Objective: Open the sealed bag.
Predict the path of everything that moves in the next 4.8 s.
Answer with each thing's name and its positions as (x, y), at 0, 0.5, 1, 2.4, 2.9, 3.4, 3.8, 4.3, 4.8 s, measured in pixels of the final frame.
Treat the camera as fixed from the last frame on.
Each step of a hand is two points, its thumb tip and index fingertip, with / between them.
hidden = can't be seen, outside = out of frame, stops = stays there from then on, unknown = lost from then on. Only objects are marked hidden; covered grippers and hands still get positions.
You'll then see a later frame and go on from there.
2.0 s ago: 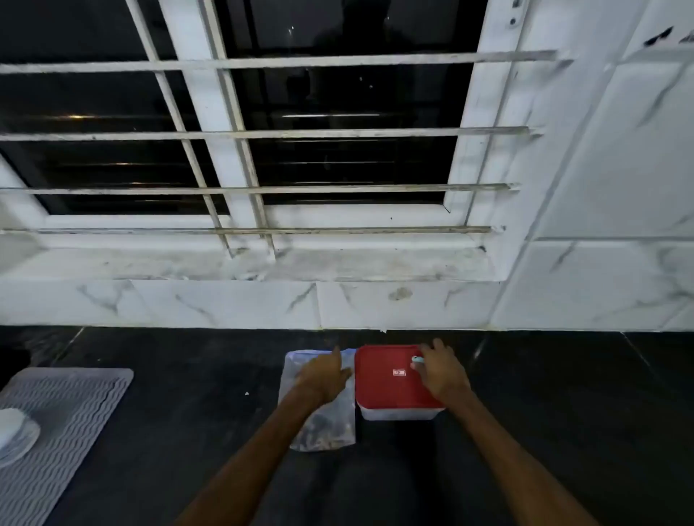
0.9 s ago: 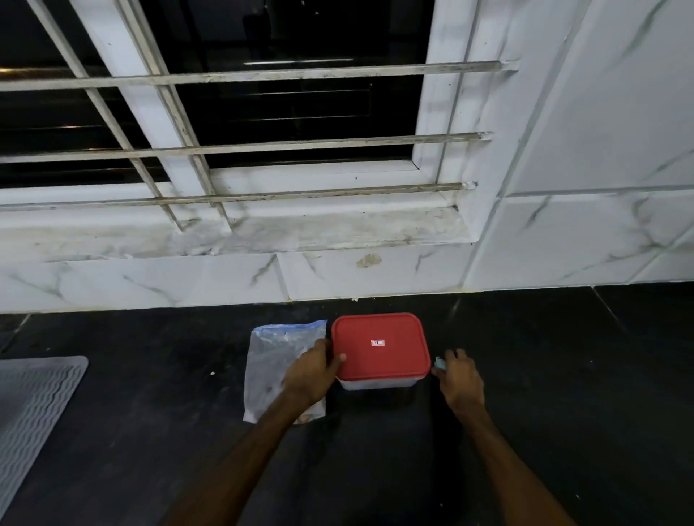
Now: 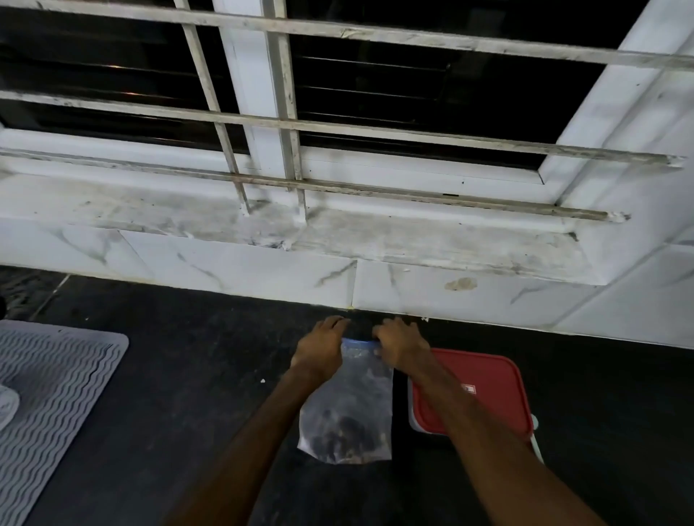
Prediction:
clear zip bag with blue seal: (347, 403) (348, 408) (363, 453) (379, 442) (348, 495) (327, 497) (299, 474) (313, 474) (356, 496)
left hand: (337, 341)/(347, 315) (358, 332)/(345, 349) (355, 367)/(358, 378) (382, 444)/(360, 414) (322, 400)/(322, 397) (306, 400)/(304, 397) (235, 381)/(238, 386) (272, 368)/(276, 368) (322, 397)/(306, 394)
right hand: (377, 347)/(376, 336) (374, 337)/(367, 341) (359, 358)/(361, 359) (386, 372)/(396, 369) (344, 385)/(343, 356) (315, 394)/(312, 391) (393, 380)/(397, 385) (310, 404)/(331, 403) (329, 407)/(325, 413)

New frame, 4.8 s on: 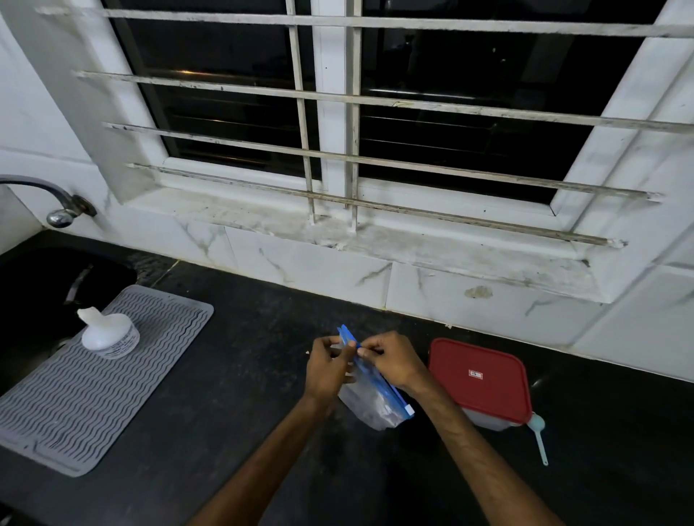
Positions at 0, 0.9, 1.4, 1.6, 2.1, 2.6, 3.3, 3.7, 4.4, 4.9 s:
clear zip bag with blue seal: (372, 390) (364, 376) (364, 385) (359, 353) (371, 363) (365, 368) (356, 350) (362, 345) (361, 339) (364, 337)
left hand: (355, 344)/(343, 344) (361, 323)/(357, 323) (345, 344)/(355, 346) (342, 342)/(361, 339) (375, 343)/(362, 333) (357, 335)/(350, 328) (340, 330)/(352, 327) (366, 358)/(359, 349) (363, 342)/(345, 350) (366, 346)/(358, 333)
right hand: (359, 353)/(356, 359) (372, 340)/(372, 337) (357, 341)/(364, 319) (379, 355)/(375, 333) (370, 333)/(366, 332) (361, 352)/(361, 322) (354, 338)/(371, 346) (371, 329)/(371, 334) (374, 326)/(375, 325) (375, 329)/(374, 316)

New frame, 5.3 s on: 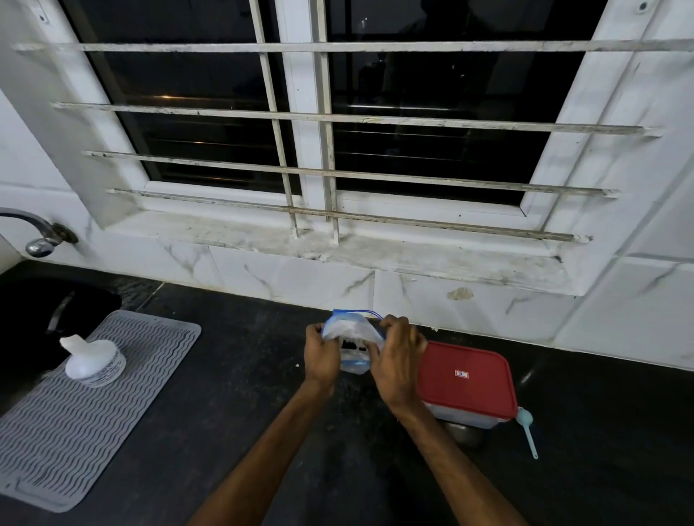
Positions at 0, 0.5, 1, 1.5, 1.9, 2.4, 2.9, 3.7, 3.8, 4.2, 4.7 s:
clear zip bag with blue seal: (354, 339) (358, 345) (344, 353) (339, 360) (339, 351) (348, 349) (343, 355) (336, 356) (337, 355) (339, 356) (340, 361)
left hand: (332, 339)/(331, 330) (358, 354)/(348, 344) (338, 360)/(331, 349) (327, 344)/(329, 344) (324, 327)/(324, 330) (348, 339)/(328, 343) (328, 358)/(342, 359) (329, 343)/(322, 344) (328, 347)/(326, 342) (329, 344)/(326, 347) (333, 342)/(307, 321)
right hand: (368, 347)/(381, 325) (379, 349)/(373, 335) (370, 365)/(366, 356) (359, 358)/(359, 358) (359, 339)/(360, 332) (355, 335)/(364, 335) (358, 339)/(364, 351) (344, 352)/(350, 349) (345, 350)/(348, 350) (343, 349)/(346, 344) (340, 355)/(363, 317)

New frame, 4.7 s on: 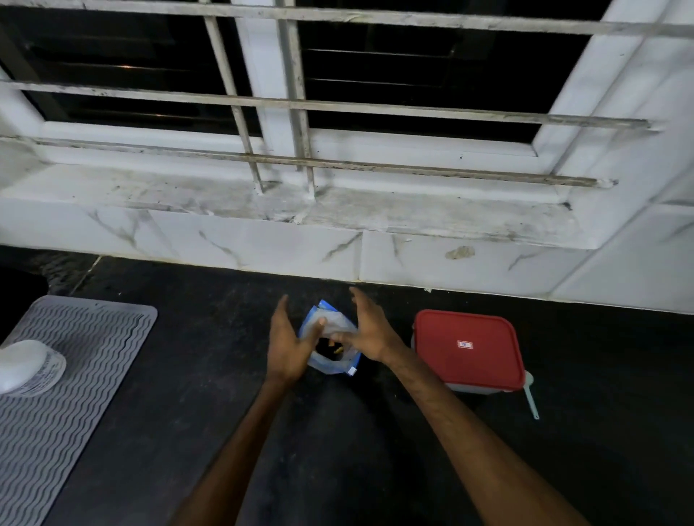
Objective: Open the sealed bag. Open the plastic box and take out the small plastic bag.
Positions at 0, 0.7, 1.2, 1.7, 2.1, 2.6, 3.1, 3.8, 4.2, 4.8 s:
red plastic lid: (468, 348) (465, 349) (469, 355) (582, 306) (578, 382) (590, 383) stops
small clear plastic bag: hidden hidden hidden (449, 364) (449, 364) (449, 364) (428, 364) (441, 344) (414, 335) (412, 335)
left hand: (321, 323)/(286, 298) (439, 396)/(422, 335) (438, 396)/(426, 370) (433, 404)/(423, 364) (428, 373)/(442, 334) (444, 364)/(450, 339) (400, 348)/(408, 338) (433, 347)/(434, 344) (407, 337)/(407, 348) (411, 341)/(401, 351)
right hand: (330, 336)/(353, 288) (415, 400)/(442, 365) (434, 396)/(425, 351) (667, 273)/(630, 282) (654, 398)/(631, 419) (594, 334)/(593, 325) (445, 339)/(445, 332) (444, 332)/(443, 320) (423, 331)/(425, 328) (431, 336)/(425, 329)

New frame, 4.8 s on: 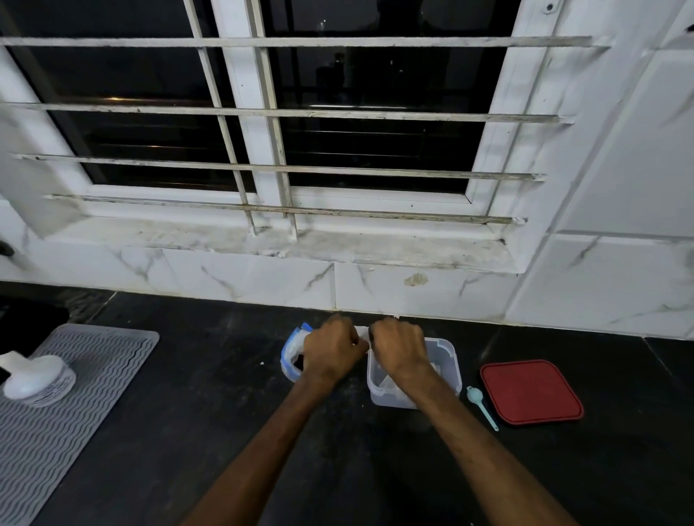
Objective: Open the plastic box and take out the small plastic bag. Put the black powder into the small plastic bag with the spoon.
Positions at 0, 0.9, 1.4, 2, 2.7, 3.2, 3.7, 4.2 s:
clear zip bag with blue seal: (294, 352) (294, 352) (294, 352) (294, 352) (294, 352) (294, 352) (294, 352) (308, 357)
light blue plastic spoon: (481, 407) (481, 407) (481, 407) (481, 407) (480, 392) (477, 390) (502, 334) (314, 362)
small clear plastic bag: (363, 336) (363, 343) (356, 344) (364, 393) (388, 418) (386, 415) (380, 416) (380, 416)
left hand: (359, 338)/(350, 345) (377, 349)/(367, 321) (363, 348)/(360, 333) (385, 394)/(369, 374) (415, 428)/(377, 396) (412, 428)/(372, 387) (304, 378)/(282, 373) (298, 360)/(277, 355)
right hand: (377, 336)/(375, 333) (360, 337)/(360, 323) (354, 341)/(362, 332) (433, 345)/(430, 341) (477, 412)/(482, 393) (474, 406)/(484, 391) (503, 337)/(503, 329) (317, 363)/(322, 359)

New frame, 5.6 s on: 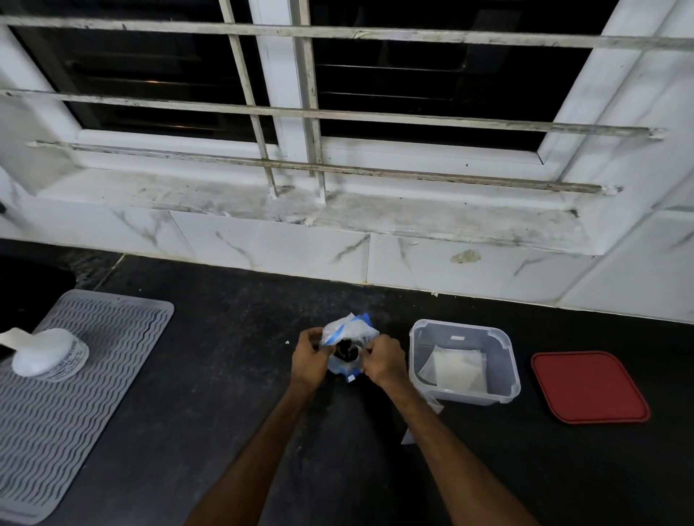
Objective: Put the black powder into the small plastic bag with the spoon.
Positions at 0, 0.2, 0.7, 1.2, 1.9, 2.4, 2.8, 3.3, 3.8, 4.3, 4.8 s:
light blue plastic spoon: (357, 348) (356, 350) (357, 350) (435, 386) (458, 421) (470, 409) (446, 388) (357, 353) (357, 352) (357, 352) (363, 357)
small clear plastic bag: (427, 412) (427, 412) (427, 412) (424, 417) (436, 422) (441, 419) (447, 412) stops
left hand: (331, 348)/(323, 334) (332, 350)/(324, 337) (331, 349)/(313, 336) (458, 440)/(407, 392) (449, 423)/(433, 402) (463, 436)/(432, 401) (408, 422)/(378, 391) (352, 358)/(325, 360) (338, 350)/(343, 350) (341, 347)/(336, 343) (324, 354)/(300, 345)
right hand: (361, 351)/(365, 359) (359, 354)/(357, 365) (363, 350)/(358, 357) (438, 381)/(433, 388) (456, 411)/(452, 409) (470, 400)/(467, 405) (454, 384)/(447, 385) (366, 350)/(367, 354) (359, 347)/(356, 352) (364, 353)/(358, 358) (371, 356)/(366, 359)

